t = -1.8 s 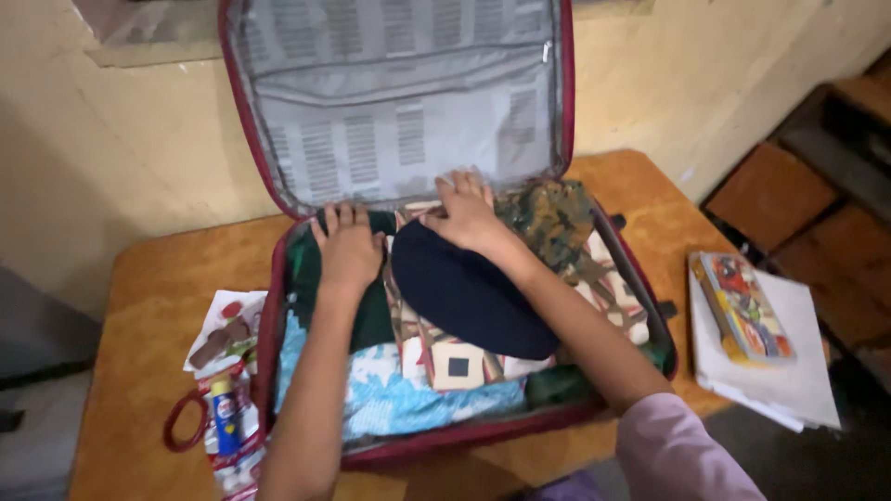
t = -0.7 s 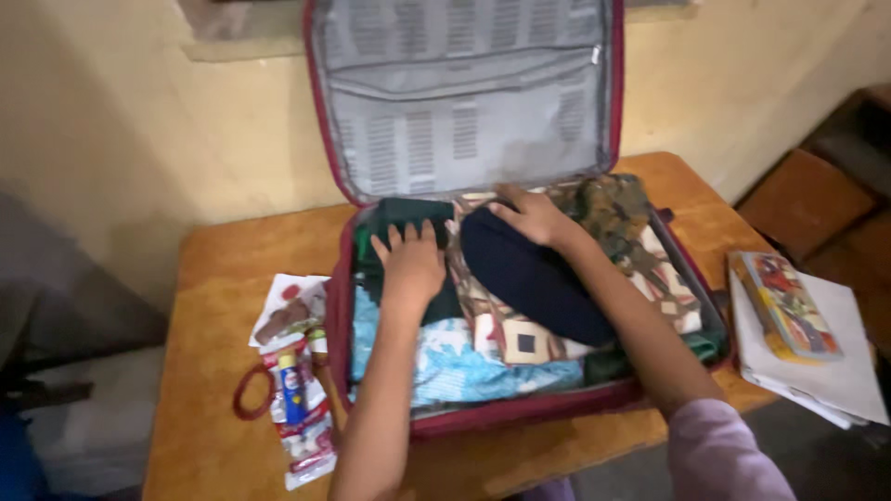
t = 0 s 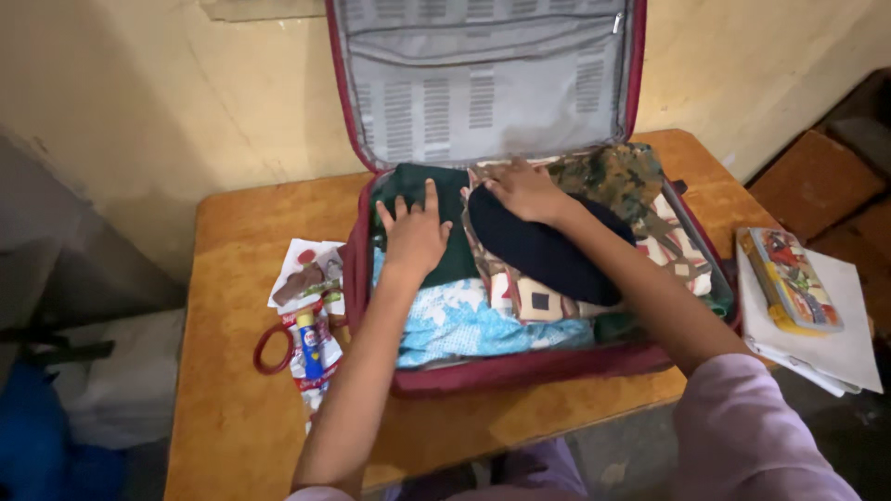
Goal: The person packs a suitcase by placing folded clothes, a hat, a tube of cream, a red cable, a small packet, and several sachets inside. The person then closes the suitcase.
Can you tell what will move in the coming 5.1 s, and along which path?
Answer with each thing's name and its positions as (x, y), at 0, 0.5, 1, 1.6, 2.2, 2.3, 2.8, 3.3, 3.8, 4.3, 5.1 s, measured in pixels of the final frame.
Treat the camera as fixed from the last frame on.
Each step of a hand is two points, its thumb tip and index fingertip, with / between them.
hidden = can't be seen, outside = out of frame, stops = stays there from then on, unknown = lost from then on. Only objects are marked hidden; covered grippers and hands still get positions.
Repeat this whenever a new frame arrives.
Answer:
blue glue stick with yellow cap: (310, 347) (310, 347) (310, 347) (310, 347) (319, 288) (321, 277) (329, 221) (378, 149) (412, 70) (430, 43) (442, 11)
left hand: (449, 226)/(427, 182) (415, 249)/(398, 208) (372, 238)/(366, 199) (321, 270)/(302, 223) (318, 309)/(313, 304) (313, 309)/(307, 302) (324, 213)/(299, 198) (342, 144)/(326, 143) (379, 64)/(366, 65) (397, 45)/(384, 43) (413, 14)/outside
right hand: (487, 190)/(486, 170) (414, 243)/(419, 197) (382, 225)/(383, 194) (329, 271)/(326, 227) (329, 275)/(327, 248) (330, 274)/(327, 249) (336, 241)/(328, 207) (389, 155)/(397, 134) (431, 76)/(444, 57) (466, 42)/(460, 24) (473, 18)/(473, 7)

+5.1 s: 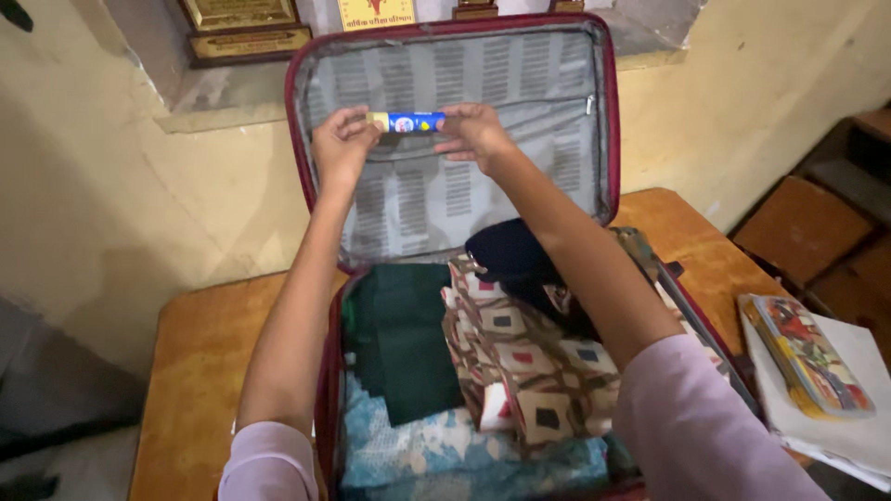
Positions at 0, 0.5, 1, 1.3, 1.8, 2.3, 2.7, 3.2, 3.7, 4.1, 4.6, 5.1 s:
blue glue stick with yellow cap: (406, 122) (407, 86) (402, 76) (402, 81) (406, 86) (404, 89) (405, 96) (404, 107) (414, 117) hidden hidden hidden
left hand: (376, 127)/(367, 111) (378, 109)/(370, 87) (375, 102)/(370, 82) (370, 103)/(371, 89) (373, 110)/(374, 98) (372, 109)/(376, 100) (369, 118)/(377, 107) (371, 123)/(380, 109) (377, 118)/(381, 112) (379, 113)/(382, 106) (385, 110)/(372, 81) (412, 129)/(375, 74)
right hand: (440, 126)/(440, 114) (434, 101)/(434, 82) (430, 100)/(431, 79) (427, 110)/(427, 93) (429, 113)/(430, 101) (429, 116)/(429, 102) (429, 116)/(427, 99) (430, 127)/(427, 111) (437, 120)/(432, 113) (443, 113)/(436, 113) (426, 93)/(430, 74) (405, 116)/(419, 61)

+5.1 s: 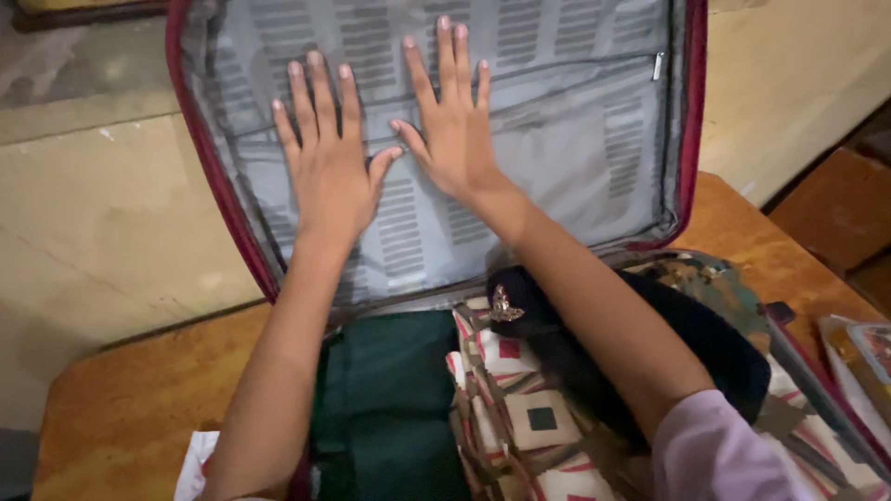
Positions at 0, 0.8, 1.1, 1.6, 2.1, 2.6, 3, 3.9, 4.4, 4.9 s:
left hand: (403, 150)/(341, 68) (395, 156)/(341, 72) (393, 156)/(339, 72) (389, 161)/(336, 83) (399, 258)/(362, 201) (381, 366)/(367, 299) (370, 391)/(356, 326) outside outside outside
right hand: (392, 125)/(411, 42) (388, 125)/(410, 40) (387, 128)/(411, 43) (384, 132)/(403, 47) (416, 229)/(431, 165) (390, 347)/(391, 298) (381, 372)/(381, 319) outside outside outside

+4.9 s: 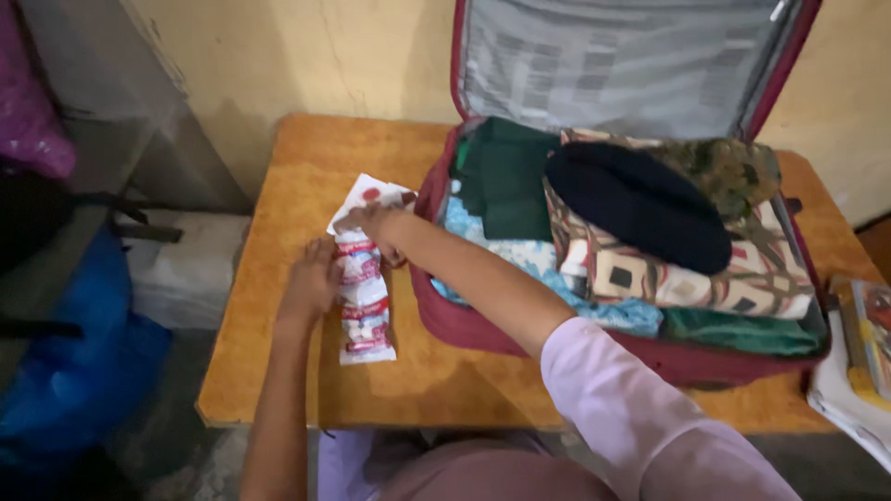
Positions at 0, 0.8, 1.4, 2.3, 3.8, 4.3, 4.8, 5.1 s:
red bangles: hidden hidden hidden (339, 220) (365, 182) (418, 167) (451, 144) (479, 133)
left hand: (341, 264)/(331, 240) (346, 265)/(314, 238) (348, 265)/(318, 240) (326, 252)/(315, 240) (376, 186)/(362, 164) (429, 162)/(424, 149) (456, 147)/(449, 124) (465, 142)/(453, 115)
right hand: (394, 257)/(337, 226) (381, 250)/(371, 231) (394, 260)/(372, 225) (340, 242)/(340, 206) (372, 210)/(370, 154) (435, 160)/(427, 143) (479, 141)/(478, 149) (506, 132)/(504, 139)

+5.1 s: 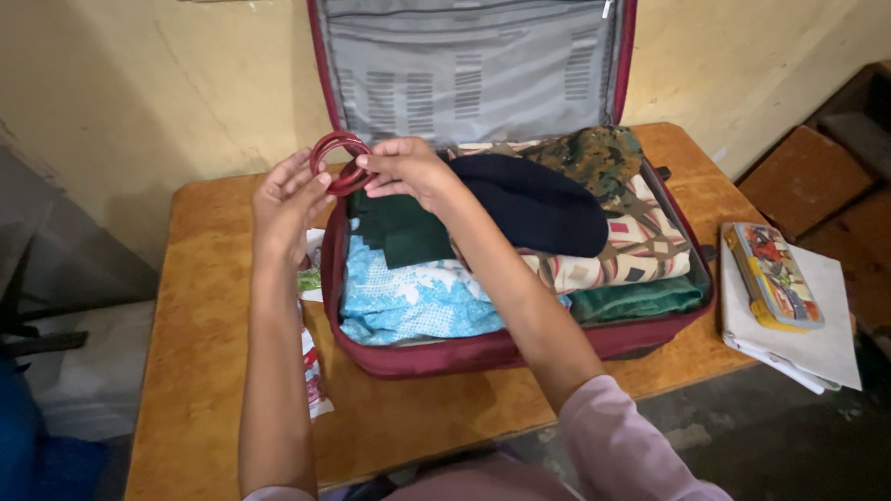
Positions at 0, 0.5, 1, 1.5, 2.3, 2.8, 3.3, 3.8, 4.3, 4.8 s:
red bangles: (341, 163) (372, 140) (396, 129) (397, 131) (388, 126) (394, 125) (415, 103) (427, 83) (426, 85) (426, 78)
left hand: (324, 176)/(309, 152) (353, 151)/(341, 133) (379, 136)/(367, 118) (382, 142)/(371, 125) (375, 137)/(362, 121) (379, 130)/(370, 119) (401, 107)/(391, 93) (413, 85)/(403, 70) (412, 88)/(403, 75) (414, 84)/(398, 68)
right hand: (363, 158)/(366, 165) (395, 141)/(394, 137) (423, 130)/(420, 126) (420, 128)/(419, 126) (412, 125)/(411, 122) (414, 125)/(416, 123) (433, 104)/(434, 107) (446, 89)/(447, 88) (446, 89)/(446, 88) (447, 79)/(447, 78)

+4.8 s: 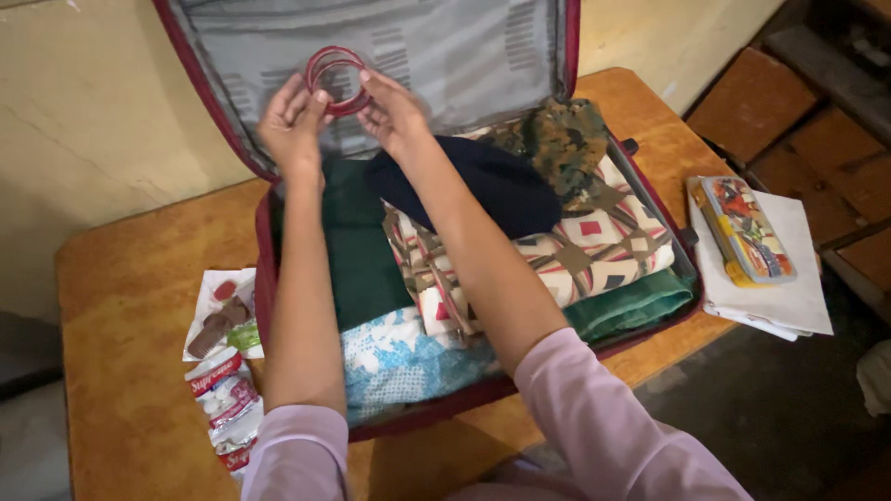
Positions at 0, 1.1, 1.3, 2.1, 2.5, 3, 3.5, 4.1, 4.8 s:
red bangles: (338, 81) (333, 17) outside outside outside outside outside outside hidden
left hand: (323, 96)/(298, 75) (319, 34)/(297, 12) (315, 15)/outside outside outside (313, 2)/outside (310, 3)/outside (304, 0)/outside outside
right hand: (366, 77)/(367, 73) (359, 14)/(357, 8) outside (342, 16)/outside (347, 15)/outside (345, 10)/outside (347, 9)/outside (346, 3)/outside (350, 3)/outside

